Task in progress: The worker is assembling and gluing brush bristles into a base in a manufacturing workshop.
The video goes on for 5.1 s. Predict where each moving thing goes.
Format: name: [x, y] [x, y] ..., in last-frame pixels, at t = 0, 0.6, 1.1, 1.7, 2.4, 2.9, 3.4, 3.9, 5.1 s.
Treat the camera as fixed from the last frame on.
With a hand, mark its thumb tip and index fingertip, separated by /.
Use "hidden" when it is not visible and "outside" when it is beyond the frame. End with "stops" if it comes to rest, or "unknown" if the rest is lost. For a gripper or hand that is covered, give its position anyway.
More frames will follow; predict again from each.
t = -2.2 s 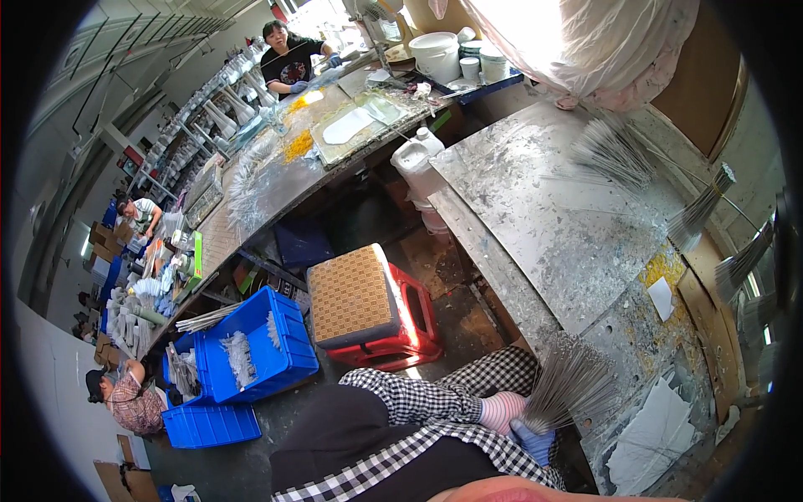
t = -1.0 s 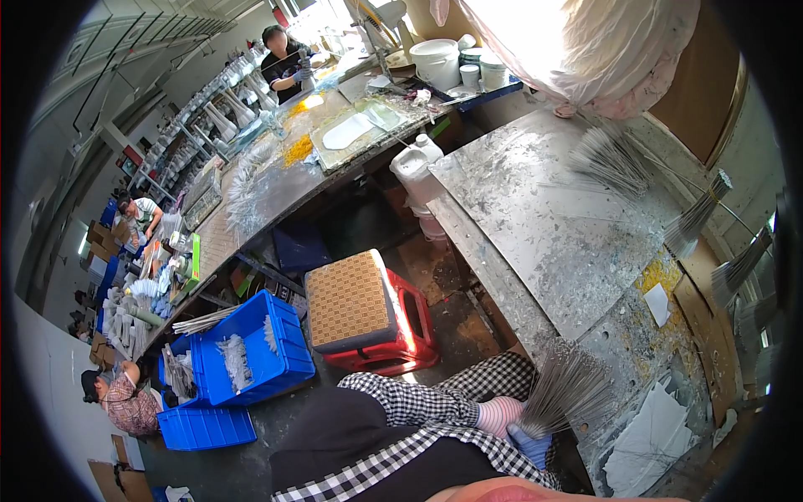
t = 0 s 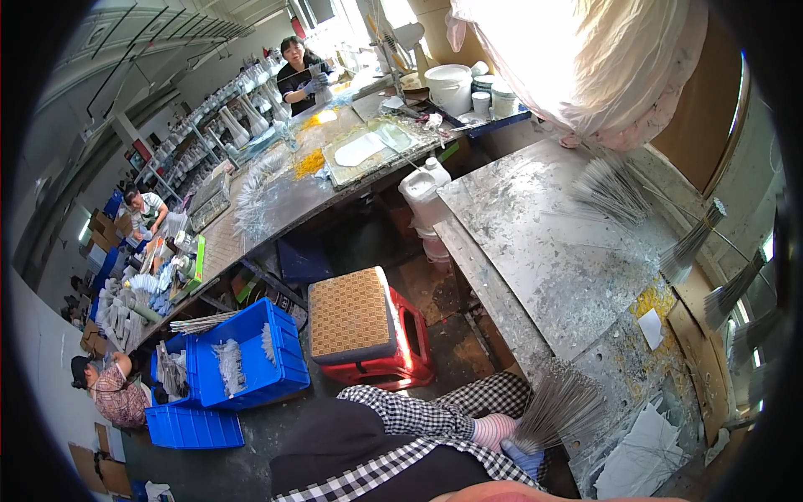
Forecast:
bundle of long grey bristles: [556, 409] [555, 409] [553, 415] [548, 412] [578, 414] [600, 415] [595, 421] [591, 412] [582, 410]
left hand: [499, 455]/[524, 436] [503, 457]/[520, 438] [500, 457]/[516, 440] [505, 457]/[518, 447] [501, 471]/[546, 422] [504, 330]/[486, 262] [466, 222]/[461, 208] [481, 244]/[474, 227] [494, 304]/[488, 270]
right hand: [503, 443]/[523, 422] [505, 443]/[523, 424] [501, 446]/[520, 428] [499, 443]/[515, 429] [518, 446]/[529, 436] [540, 443]/[552, 435] [527, 445]/[543, 437] stops

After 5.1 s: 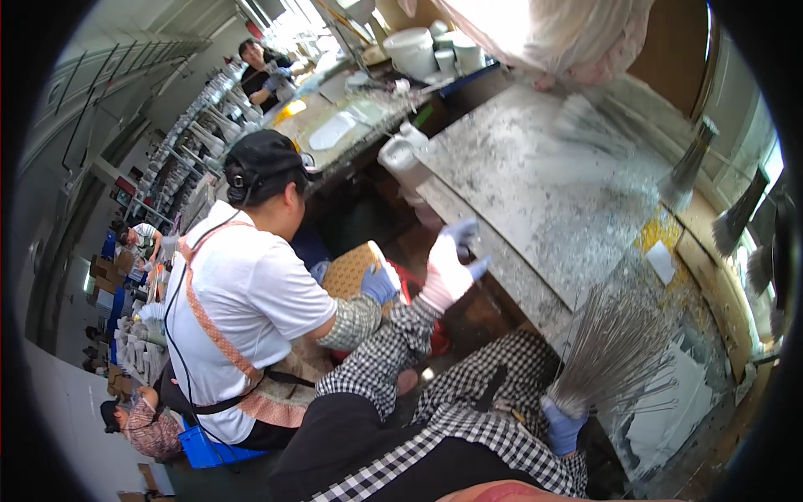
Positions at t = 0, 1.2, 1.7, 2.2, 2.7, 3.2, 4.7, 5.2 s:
bundle of long grey bristles: [600, 358] [588, 394] [584, 415] [550, 433] [631, 345] [663, 333] [641, 329] [636, 358]
left hand: [488, 259]/[474, 224] [559, 442]/[623, 364] [554, 457]/[642, 395] [561, 470]/[627, 441] [663, 371]/[684, 337] [678, 351]/[691, 310] [646, 354]/[654, 315] [582, 382]/[635, 331]
right hand: [544, 402]/[559, 390] [513, 396]/[522, 381] [495, 392]/[501, 368] [515, 432]/[529, 403] [584, 356]/[626, 320] [611, 353]/[626, 329] [581, 363]/[609, 323] [577, 378]/[603, 343]

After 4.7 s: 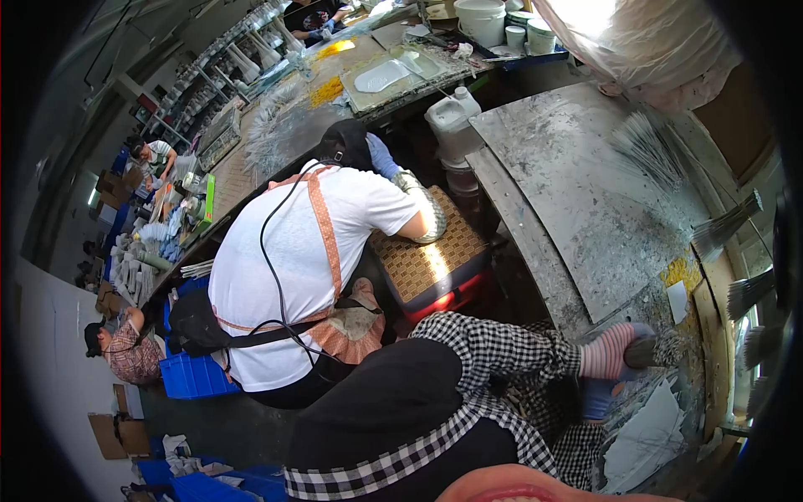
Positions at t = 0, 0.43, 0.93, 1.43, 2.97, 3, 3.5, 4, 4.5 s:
bundle of long grey bristles: [642, 353] [629, 377] [609, 408] [572, 374] [657, 377] [656, 377] [649, 391] [670, 426] [648, 355]
left hand: [644, 377]/[659, 344] [578, 386]/[635, 352] [554, 432]/[599, 389] [552, 406]/[551, 411] [648, 407]/[670, 378] [650, 407]/[670, 378] [656, 420]/[681, 381] [664, 449]/[679, 433] [672, 385]/[680, 377]
right hand: [579, 367]/[614, 337] [572, 380]/[603, 354] [532, 400]/[556, 378] [534, 408]/[533, 396] [562, 389]/[614, 355] [563, 389]/[612, 357] [596, 378]/[624, 358] [581, 371]/[608, 343] [599, 354]/[629, 354]

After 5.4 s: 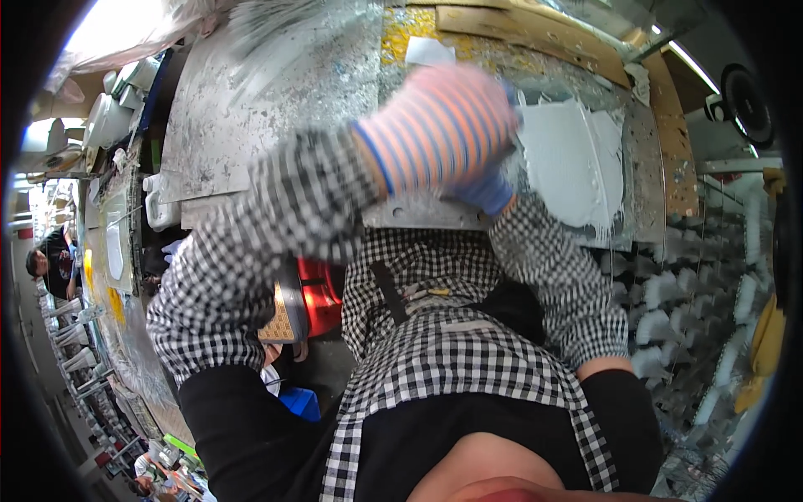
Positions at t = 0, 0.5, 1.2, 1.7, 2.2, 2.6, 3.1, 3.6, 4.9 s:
bundle of long grey bristles: [483, 161] [546, 160] [577, 167] [565, 169] [568, 174] [570, 180] [599, 187] [632, 196] [443, 52]
left hand: [501, 137]/[502, 121] [579, 152]/[579, 137] [641, 155]/[637, 148] [638, 168]/[634, 159] [643, 169]/[639, 159] [628, 174]/[632, 164] [630, 176]/[631, 166] [626, 198]/[647, 140] [485, 65]/[467, 56]
right hand: [435, 149]/[439, 114] [466, 164]/[476, 139] [567, 151]/[589, 132] [556, 154]/[575, 133] [550, 158]/[569, 134] [545, 164]/[574, 142] [542, 159]/[567, 136] [538, 175]/[549, 142] [497, 61]/[502, 50]

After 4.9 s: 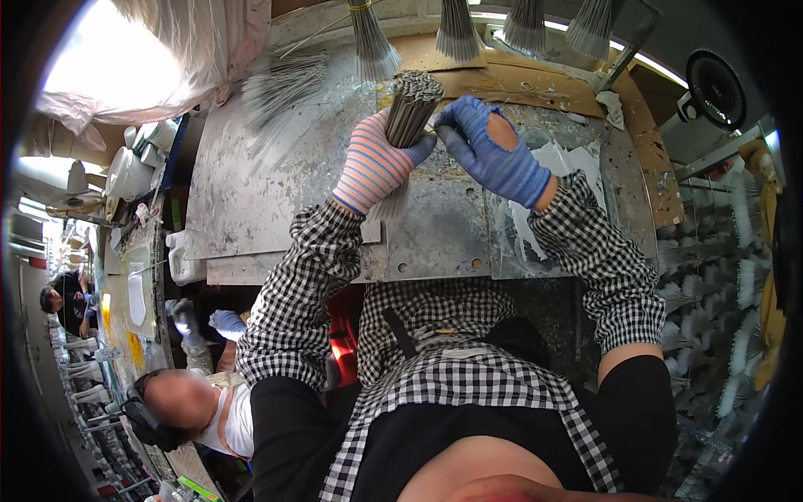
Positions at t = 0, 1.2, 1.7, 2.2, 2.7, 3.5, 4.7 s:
bundle of long grey bristles: [404, 136] [391, 159] [418, 180] [451, 204] [445, 209] [431, 209] [378, 180]
yellow rubber band: [433, 129] [448, 149] [446, 134] [425, 140] [374, 168] hidden [334, 155]
left hand: [437, 139]/[424, 134] [431, 153]/[423, 139] [448, 182]/[442, 167] [474, 210]/[470, 191] [432, 195]/[463, 178] [422, 222]/[437, 209] [394, 168]/[391, 157]
right hand: [445, 133]/[449, 123] [448, 164]/[419, 141] [431, 119]/[439, 99] [443, 174]/[417, 139] [565, 202]/[600, 140] [533, 238]/[535, 224] [531, 234]/[531, 223]

